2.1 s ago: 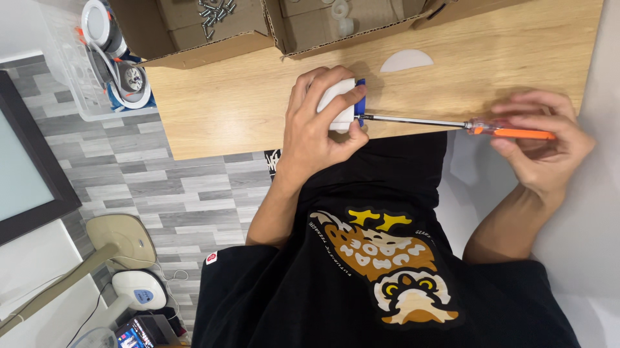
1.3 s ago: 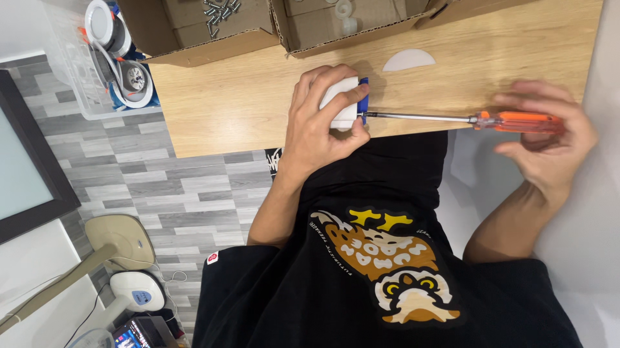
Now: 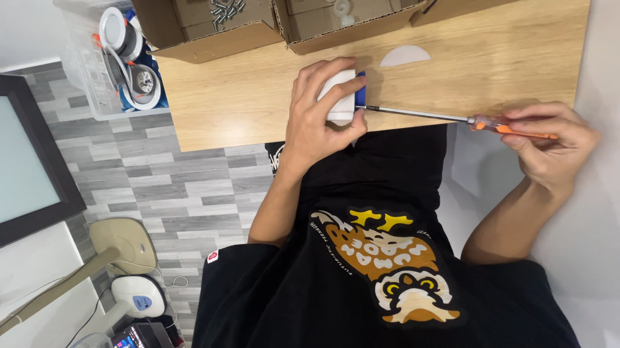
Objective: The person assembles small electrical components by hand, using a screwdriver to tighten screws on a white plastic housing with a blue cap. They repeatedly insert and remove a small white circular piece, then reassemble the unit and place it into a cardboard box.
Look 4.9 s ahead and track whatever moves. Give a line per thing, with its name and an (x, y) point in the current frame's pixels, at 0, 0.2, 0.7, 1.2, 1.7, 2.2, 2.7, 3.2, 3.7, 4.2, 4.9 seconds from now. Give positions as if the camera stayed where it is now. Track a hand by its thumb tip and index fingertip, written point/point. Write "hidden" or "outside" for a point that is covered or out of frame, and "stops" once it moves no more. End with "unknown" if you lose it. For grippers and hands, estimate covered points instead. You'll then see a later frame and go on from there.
orange-handled screwdriver: (470, 121) (475, 122) (499, 118) (510, 109) (503, 107) (498, 108) (490, 110) (479, 116) (473, 122) (474, 120) (475, 118)
white plastic housing: (338, 96) (338, 96) (343, 97) (343, 97) (345, 97) (350, 86) (352, 89) (352, 95) stops
blue socket cap with black insert: (360, 94) (361, 91) (368, 96) (368, 96) (366, 90) (374, 84) (375, 87) stops
small metal screw: (360, 107) (365, 108) (268, 34) hidden hidden hidden hidden hidden hidden hidden hidden
left hand: (360, 106)/(364, 83) (368, 104)/(367, 96) (265, 40)/(259, 41) (353, 95)/(336, 78) (369, 106)/(352, 67) (377, 106)/(361, 82) (380, 104)/(360, 102) (380, 110)/(371, 96) (378, 108)/(375, 96) stops
right hand: (503, 133)/(514, 124) (512, 135)/(523, 128) (540, 138)/(549, 127) (550, 136)/(561, 120) (568, 113)/(584, 108) (569, 114)/(577, 109) (560, 113)/(569, 106) (533, 120)/(543, 110) (540, 122)/(518, 102) (508, 131)/(531, 116) (515, 124)/(531, 116)

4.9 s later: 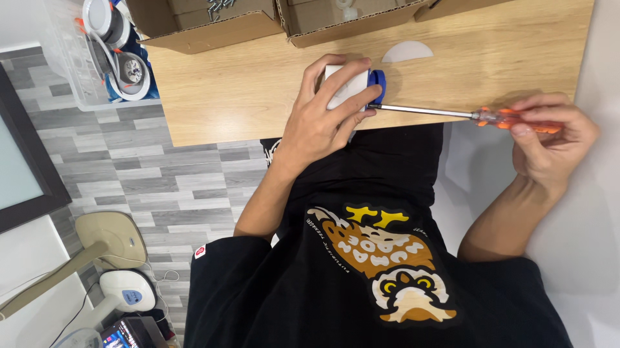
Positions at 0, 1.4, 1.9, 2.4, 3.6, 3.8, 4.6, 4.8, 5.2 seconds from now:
left hand: (374, 107)/(378, 90) (372, 103)/(379, 90) (372, 103)/(379, 88) (372, 102)/(381, 89) (363, 103)/(380, 88) stops
right hand: (513, 123)/(528, 115) (499, 130)/(524, 121) (515, 123)/(527, 111) (522, 113)/(514, 110) (528, 107)/(513, 101) (513, 118)/(522, 107) (519, 122)/(525, 116) (512, 126)/(532, 115) (522, 112)/(520, 107)

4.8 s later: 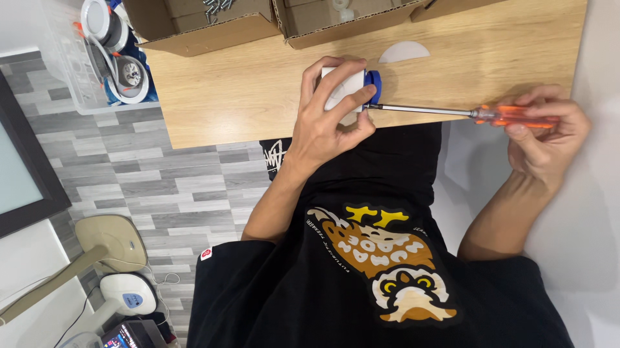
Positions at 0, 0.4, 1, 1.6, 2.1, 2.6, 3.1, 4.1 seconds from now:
orange-handled screwdriver: (473, 113) (470, 114) (485, 117) (501, 109) (492, 98) (501, 133) (485, 142) (492, 131)
left hand: (360, 104)/(372, 91) (362, 103)/(373, 92) (375, 106)/(371, 99) (317, 83)/(326, 82) (261, 48)/(244, 49) (367, 107)/(346, 63) (367, 113)/(358, 87) (361, 108)/(369, 88)
right hand: (509, 124)/(529, 114) (519, 110)/(517, 105) (522, 135)/(545, 133) (542, 132)/(559, 129) (530, 132)/(544, 121) (533, 170)/(551, 160) (541, 158)/(555, 156) (568, 127)/(546, 113)

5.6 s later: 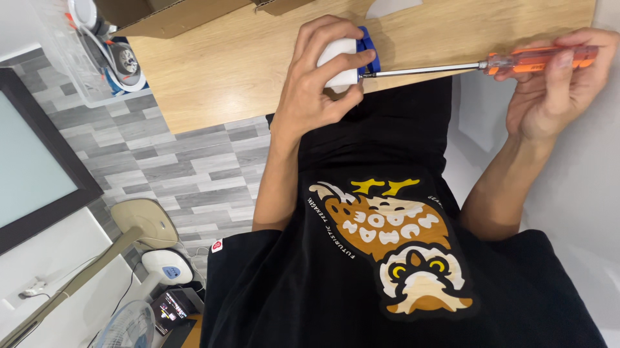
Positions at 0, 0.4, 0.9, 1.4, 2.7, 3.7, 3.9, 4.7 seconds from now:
orange-handled screwdriver: (484, 66) (471, 68) (475, 79) (474, 81) (476, 81) (481, 74) (482, 72) (477, 76)
right hand: (567, 46)/(565, 42) (535, 53)/(538, 58) (522, 94)/(531, 80) (518, 86)/(543, 80) (524, 69)/(531, 67) (528, 79)/(547, 64) (518, 83)/(545, 63) (527, 76)/(537, 62)

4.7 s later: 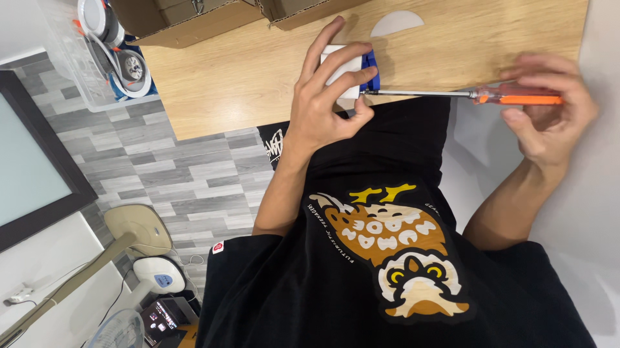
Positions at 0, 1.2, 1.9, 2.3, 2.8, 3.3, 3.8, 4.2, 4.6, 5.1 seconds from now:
orange-handled screwdriver: (470, 94) (511, 63) (443, 51) (436, 48) (428, 55) (416, 67) (416, 67) (400, 50) (406, 45) (617, 8)
white plastic housing: (341, 72) (336, 77) (355, 72) (349, 77) (341, 85) (331, 94) stops
blue socket cap with black insert: (370, 71) (363, 74) (372, 71) (354, 79) (342, 92) (361, 127) (356, 118) (243, 106) outside hidden
small metal screw: (363, 93) outside hidden hidden hidden hidden hidden hidden hidden hidden
left hand: (360, 90)/(374, 74) (226, 8)/(211, 6) (376, 116)/(378, 46) (376, 103)/(366, 55) (368, 118)/(355, 72) (388, 168)/(368, 116) (376, 161)/(351, 112) (201, 121)/(238, 67) unknown
right hand: (516, 96)/(525, 83) (551, 91)/(556, 86) (475, 60)/(486, 54) (463, 56)/(472, 52) (460, 74)/(469, 64) (399, 94)/(392, 92) (392, 98)/(381, 90) (398, 56)/(400, 37) (414, 41)/(406, 38) (604, 28)/outside

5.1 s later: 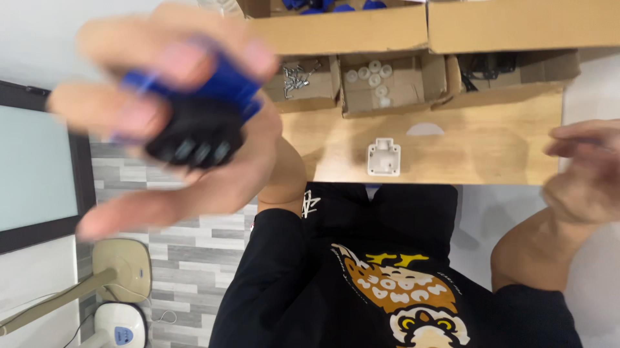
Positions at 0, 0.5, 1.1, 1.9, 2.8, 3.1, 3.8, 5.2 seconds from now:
orange-handled screwdriver: (581, 145) (476, 35) (444, 17) (460, 33) (423, 45) (454, 46) (459, 43) outside
blue socket cap with black insert: (192, 108) outside outside outside outside outside outside outside
left hand: (72, 232)/(143, 124) outside outside outside outside outside outside outside
right hand: (575, 155)/(574, 132) (494, 24)/(529, 57) outside/(444, 14) (502, 17)/(467, 27) (520, 18)/(441, 35) (538, 18)/(459, 40) (514, 32)/(432, 38) outside

